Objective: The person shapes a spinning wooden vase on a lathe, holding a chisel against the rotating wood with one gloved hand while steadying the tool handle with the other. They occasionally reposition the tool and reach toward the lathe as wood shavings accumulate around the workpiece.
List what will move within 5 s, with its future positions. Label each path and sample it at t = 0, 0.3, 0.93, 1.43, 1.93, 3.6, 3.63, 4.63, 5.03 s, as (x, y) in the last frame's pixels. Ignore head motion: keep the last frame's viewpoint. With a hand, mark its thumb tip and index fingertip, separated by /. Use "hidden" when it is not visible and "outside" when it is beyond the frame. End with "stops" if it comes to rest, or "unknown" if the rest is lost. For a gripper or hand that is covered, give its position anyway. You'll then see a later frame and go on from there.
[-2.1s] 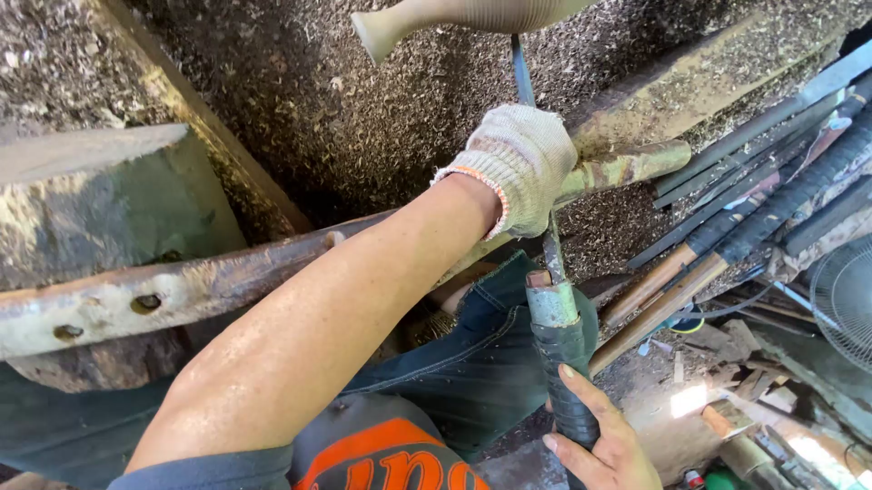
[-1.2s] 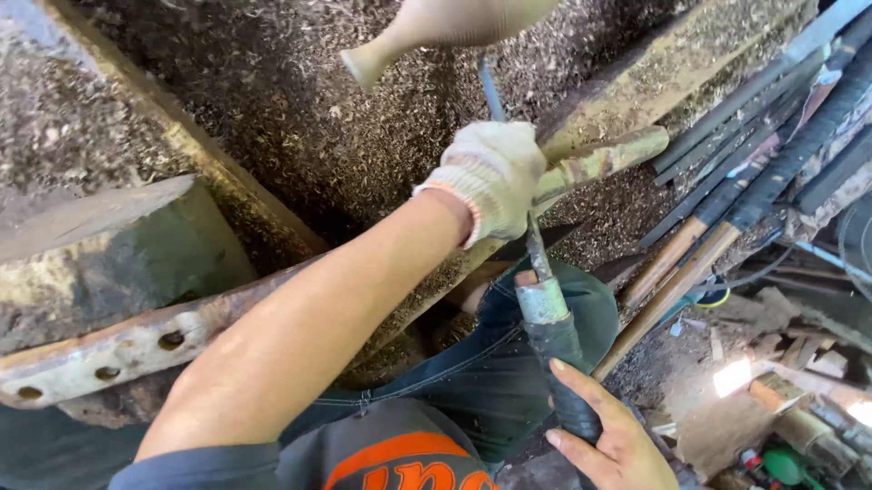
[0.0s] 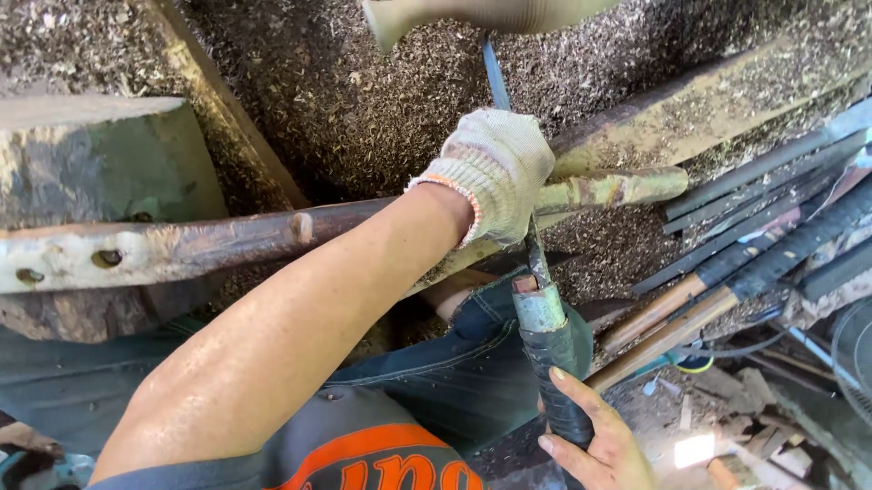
turning chisel with black-wrapped handle and silver collar: (541, 314) (548, 308) (537, 312) (511, 316) (510, 326) (460, 371) (452, 373) (427, 390) (428, 391)
long wooden tool-rest bar with holes and notches: (320, 227) (320, 227) (320, 227) (320, 227) (209, 250) (486, 177) (486, 179) (308, 250) (308, 250)
left hand: (507, 212)/(508, 188) (512, 211)/(515, 187) (508, 220)/(514, 191) (501, 229)/(512, 195) (515, 204)/(556, 179) (438, 209)/(497, 160) (435, 212)/(480, 166) (423, 225)/(445, 193) (428, 221)/(447, 193)
right hand: (548, 446)/(556, 378) (559, 433)/(564, 365) (530, 444)/(543, 375) (482, 442)/(506, 378) (479, 453)/(513, 386) unknown

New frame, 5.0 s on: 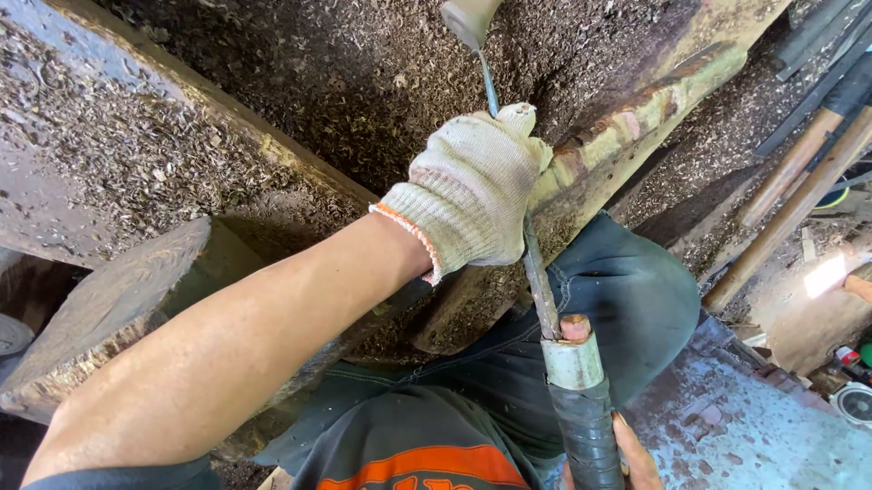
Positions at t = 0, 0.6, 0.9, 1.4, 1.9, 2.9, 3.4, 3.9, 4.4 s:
right hand: (605, 440)/(590, 422) (607, 437)/(584, 423) (599, 449)/(597, 418) (581, 457)/(620, 416) (591, 459)/(617, 419) (626, 442)/(602, 421) (630, 423)/(580, 417) (575, 469)/(611, 413) (632, 431)/(590, 419)

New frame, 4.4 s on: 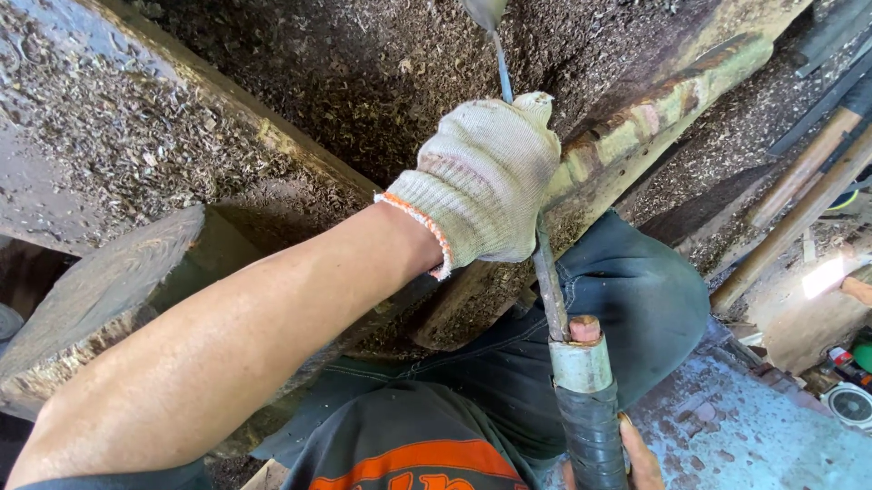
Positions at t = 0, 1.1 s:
turning chisel with black-wrapped handle and silver collar: (582, 370) outside
left hand: (517, 224)/(515, 180) (399, 25)/outside
right hand: (630, 433)/(588, 419) outside

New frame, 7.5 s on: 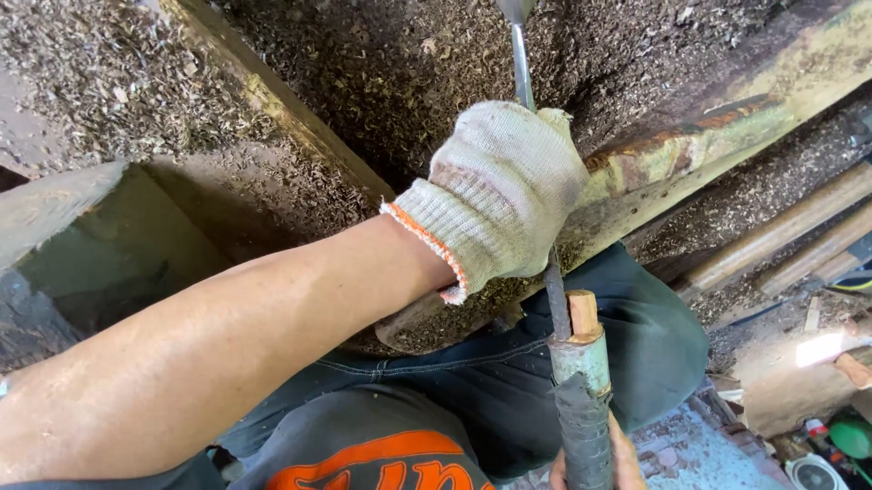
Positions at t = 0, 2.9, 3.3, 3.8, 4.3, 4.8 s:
turning chisel with black-wrapped handle and greenish collar: (579, 365) (625, 342) (705, 290) (719, 282) stops
long wooden tool-rest bar with holes and notches: (599, 180) (284, 241) (290, 260) stops
left hand: (527, 219)/(532, 178) (485, 158)/(526, 111) (509, 110)/(497, 73) (500, 105)/(486, 59) (502, 105)/(488, 65) (508, 101)/(496, 64)

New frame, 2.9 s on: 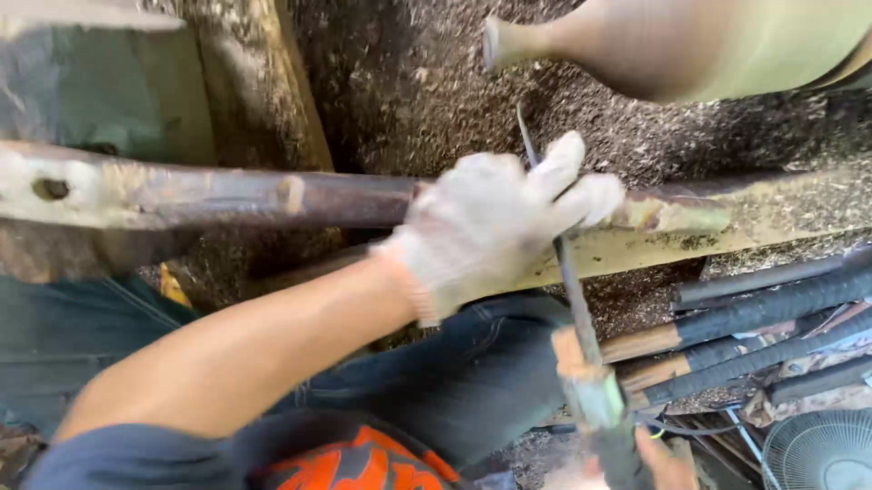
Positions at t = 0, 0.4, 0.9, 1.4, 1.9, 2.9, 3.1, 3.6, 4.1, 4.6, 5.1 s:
turning chisel with black-wrapped handle and greenish collar: (597, 400) (622, 382) (633, 379) (633, 378) (632, 377) (603, 379) (597, 380) (580, 381) (562, 375) (545, 371) (534, 372)
long wooden tool-rest bar with holes and notches: (320, 199) (311, 218) stops
left hand: (536, 213)/(589, 195) (561, 185)/(565, 154) (557, 178)/(564, 140) (560, 179)/(564, 145) (566, 179)/(569, 147) (566, 184)/(569, 158) (566, 183)/(572, 152) (567, 181)/(573, 147) (572, 163)/(552, 100) (578, 156)/(558, 117) (593, 150)/(578, 142)

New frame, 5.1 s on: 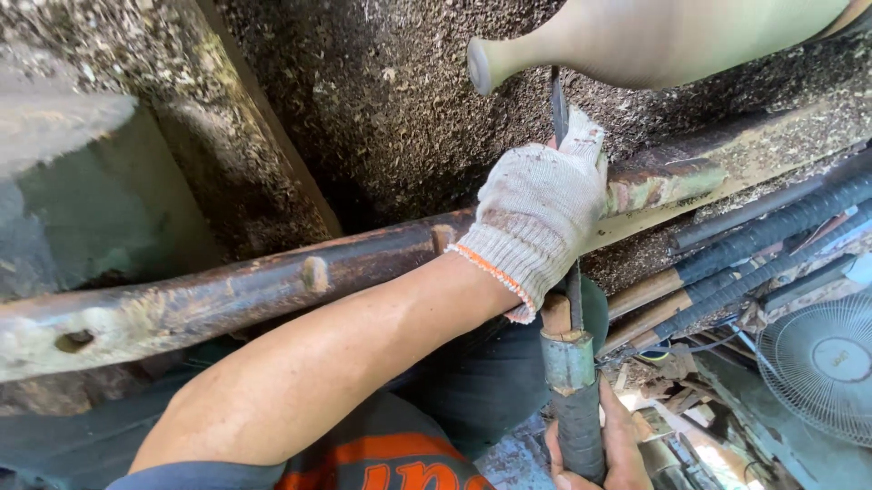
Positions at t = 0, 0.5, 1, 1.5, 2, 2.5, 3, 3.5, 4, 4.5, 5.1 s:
turning chisel with black-wrapped handle and greenish collar: (568, 361) (531, 351) (541, 343) (547, 341) (536, 344) (529, 346) (545, 342) (562, 333) (560, 336) (545, 342) (502, 344)
long wooden tool-rest bar with holes and notches: (343, 267) (345, 241) (348, 261) (348, 261) (348, 261) (348, 261) (348, 261) (348, 261) (348, 261) (348, 261) (348, 250)
left hand: (596, 152)/(578, 142) (585, 175)/(556, 172) (534, 245)/(543, 198) (537, 250)/(535, 206) (540, 246)/(547, 200) (539, 244)/(553, 197) (542, 241)/(556, 205) (548, 242)/(555, 202) (549, 242)/(557, 203) (545, 253)/(559, 216) (542, 225)/(575, 188)
right hand: (557, 470)/(590, 365) (522, 474)/(557, 373) (544, 462)/(567, 357) (550, 448)/(572, 349) (526, 458)/(562, 360) (508, 461)/(555, 363) (538, 454)/(573, 354) (566, 439)/(590, 339) (559, 445)/(588, 345) (529, 458)/(571, 360) (477, 460)/(531, 370)

